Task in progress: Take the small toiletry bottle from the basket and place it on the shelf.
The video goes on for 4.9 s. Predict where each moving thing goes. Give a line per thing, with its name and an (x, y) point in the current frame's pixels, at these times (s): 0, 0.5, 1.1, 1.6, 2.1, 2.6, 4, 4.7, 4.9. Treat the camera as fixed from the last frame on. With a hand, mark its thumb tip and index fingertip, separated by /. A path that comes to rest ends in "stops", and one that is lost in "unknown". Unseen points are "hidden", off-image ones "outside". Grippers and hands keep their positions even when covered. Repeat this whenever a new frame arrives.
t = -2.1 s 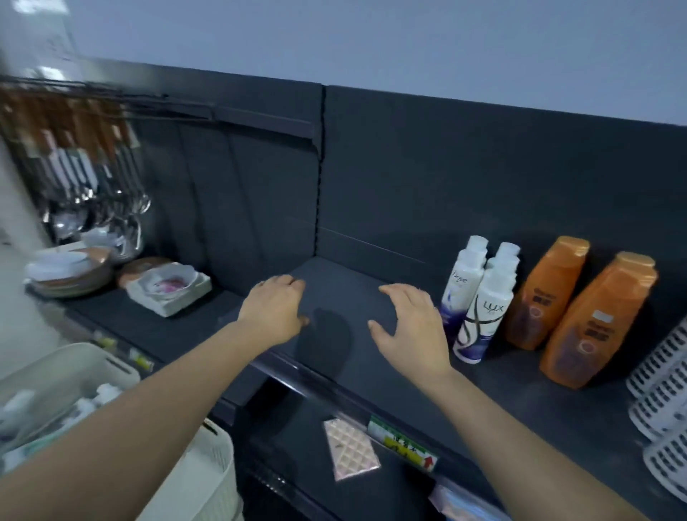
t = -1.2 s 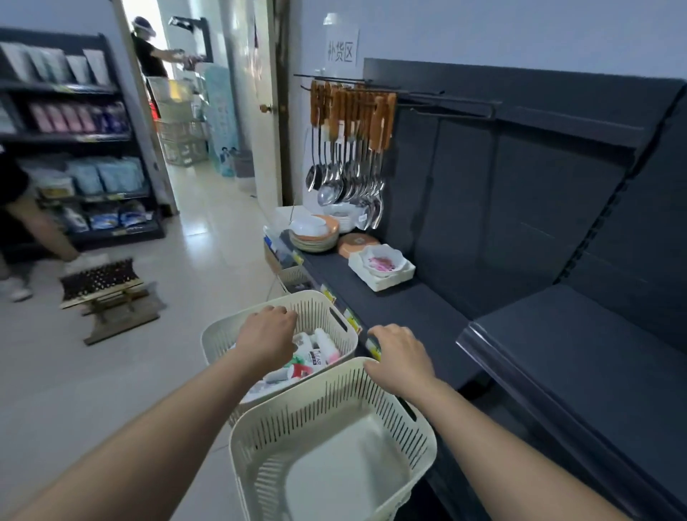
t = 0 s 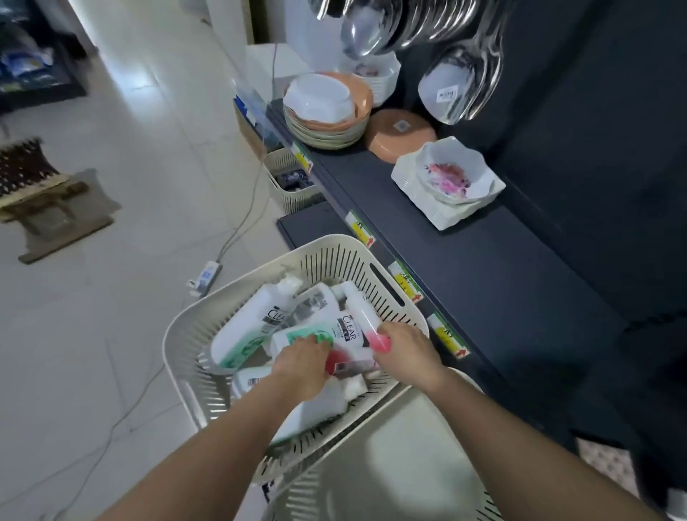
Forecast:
small white and pink Dove bottle: (350, 361) (346, 359) (293, 376) (289, 337) (350, 412) outside hidden outside outside
small white and pink Dove bottle: (365, 318) (361, 312) (347, 335) (356, 314) (444, 389) outside outside outside outside
left hand: (324, 368)/(328, 345) (323, 357)/(317, 347) (258, 413)/(258, 391) (285, 343)/(282, 346) (338, 378)/(361, 406) outside/(664, 514) outside outside outside
right hand: (376, 352)/(377, 336) (363, 336)/(375, 324) (330, 350)/(343, 336) (332, 316)/(348, 299) (456, 364)/(435, 360) outside unknown

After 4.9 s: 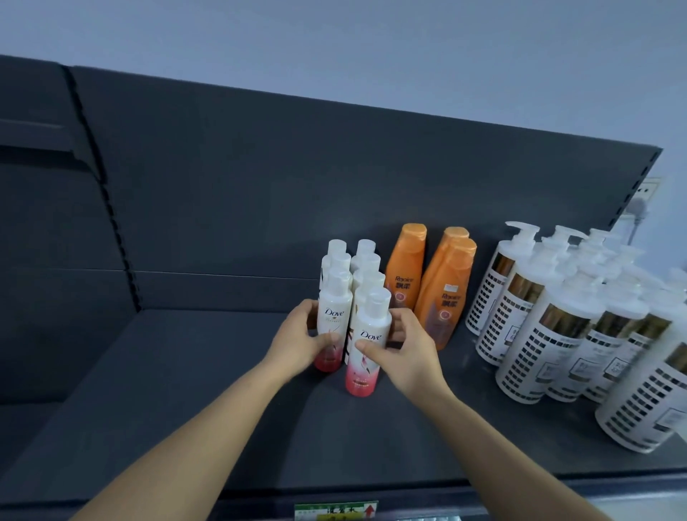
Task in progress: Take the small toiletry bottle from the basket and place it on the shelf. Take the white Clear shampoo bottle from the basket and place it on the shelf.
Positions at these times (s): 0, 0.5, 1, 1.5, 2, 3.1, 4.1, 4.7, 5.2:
left hand: (336, 336)/(330, 312) (250, 377)/(237, 343) outside unknown
right hand: (356, 346)/(377, 321) (320, 367)/(332, 356) outside outside unknown

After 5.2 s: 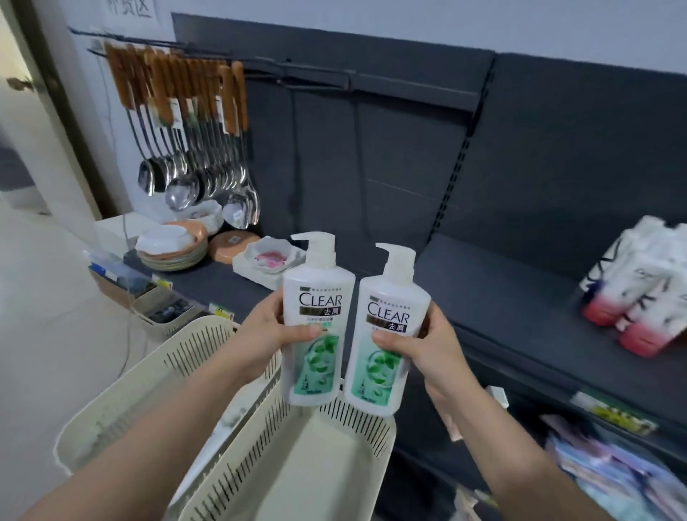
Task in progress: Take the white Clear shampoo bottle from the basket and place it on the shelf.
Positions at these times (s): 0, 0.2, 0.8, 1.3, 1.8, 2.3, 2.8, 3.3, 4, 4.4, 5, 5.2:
white Clear shampoo pump bottle: (315, 330) (369, 318) (547, 289) (549, 248) (518, 222) (513, 216) (512, 211) (514, 211) (516, 215) (516, 215) hidden hidden
white Clear shampoo pump bottle: (384, 339) (434, 336) (541, 317) (527, 281) (520, 275) (522, 274) (518, 273) (518, 270) (495, 234) (495, 234) (495, 234) hidden
left hand: (323, 336)/(317, 299) (375, 326)/(370, 290) (546, 299)/(530, 259) (547, 257)/(531, 226) (517, 232)/(512, 207) (506, 229)/(511, 204) (500, 221)/(503, 195) (509, 224)/(502, 197) (429, 263)/(413, 238) (305, 367)/(283, 340) (149, 458)/(137, 439) (140, 455)/(127, 436)
right hand: (373, 344)/(394, 304) (430, 346)/(457, 303) (601, 322)/(633, 287) (584, 271)/(612, 247) (551, 245)/(577, 228) (547, 239)/(569, 217) (541, 240)/(565, 226) (543, 237)/(566, 222) (496, 273)/(506, 249) (382, 358)/(380, 319) (225, 440)/(235, 400) (208, 435)/(217, 398)

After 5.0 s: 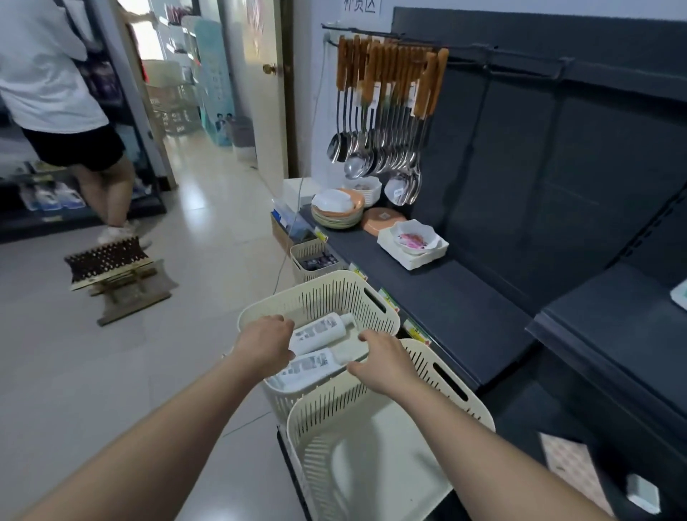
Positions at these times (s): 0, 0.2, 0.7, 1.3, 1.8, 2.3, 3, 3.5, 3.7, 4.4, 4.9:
white Clear shampoo pump bottle: hidden hidden (307, 376) (322, 382) (315, 348) (352, 321) (357, 316) (363, 304) (372, 297) (520, 363) outside
white Clear shampoo pump bottle: (305, 367) (305, 367) (305, 367) (305, 367) (305, 367) (304, 358) (305, 376) (319, 323) (325, 310) (427, 356) (631, 383)
left hand: (293, 347)/(288, 332) (286, 344)/(281, 328) (294, 359)/(289, 349) (310, 391)/(314, 377) (313, 346)/(315, 341) (308, 371)/(315, 352) (311, 376)/(315, 367) (330, 312)/(336, 326) (335, 302)/(341, 312) (441, 324)/(439, 335) outside/(651, 348)
right hand: (345, 361)/(358, 337) (333, 353)/(344, 330) (335, 351)/(340, 342) (341, 355)/(340, 354) (327, 332)/(346, 344) (339, 313)/(354, 314) (345, 312)/(362, 307) (354, 298)/(369, 299) (363, 292)/(382, 290) (497, 353)/(533, 336) outside

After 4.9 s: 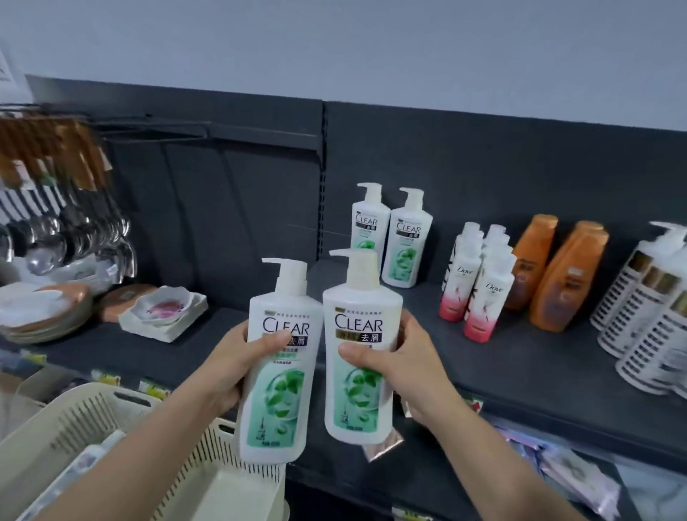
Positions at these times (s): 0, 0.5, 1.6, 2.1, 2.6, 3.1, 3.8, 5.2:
white Clear shampoo pump bottle: (361, 359) (401, 280) (405, 260) (407, 258) (410, 253) stops
white Clear shampoo pump bottle: (279, 372) (343, 259) (362, 238) stops
left hand: (294, 350)/(296, 332) (350, 254)/(350, 247) (369, 243)/(365, 231) (364, 261)/(364, 235) (345, 273)/(332, 244) (207, 383)/(195, 349) outside outside/(50, 501)
right hand: (341, 357)/(366, 317) (383, 277)/(410, 255) (391, 262)/(413, 242) (393, 269)/(415, 249) (389, 288)/(424, 271) (293, 375)/(301, 337) (77, 506)/(96, 473) (99, 480)/(117, 473)

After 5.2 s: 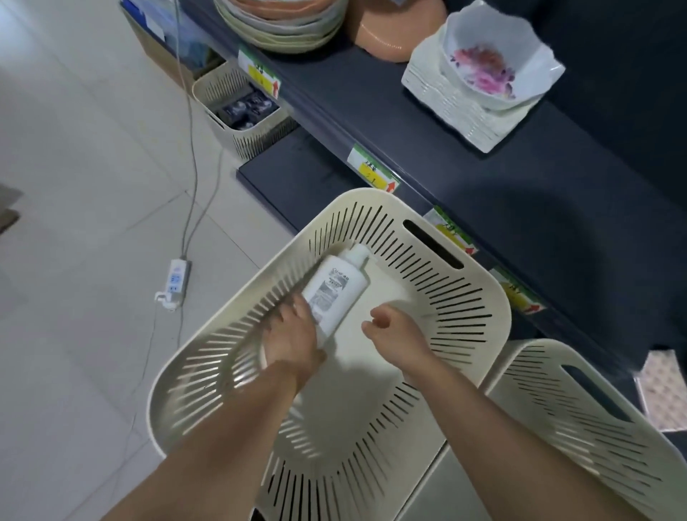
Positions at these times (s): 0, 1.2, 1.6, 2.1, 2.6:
white Clear shampoo pump bottle: (327, 300) outside hidden hidden hidden
left hand: (328, 354)/(293, 297) outside unknown

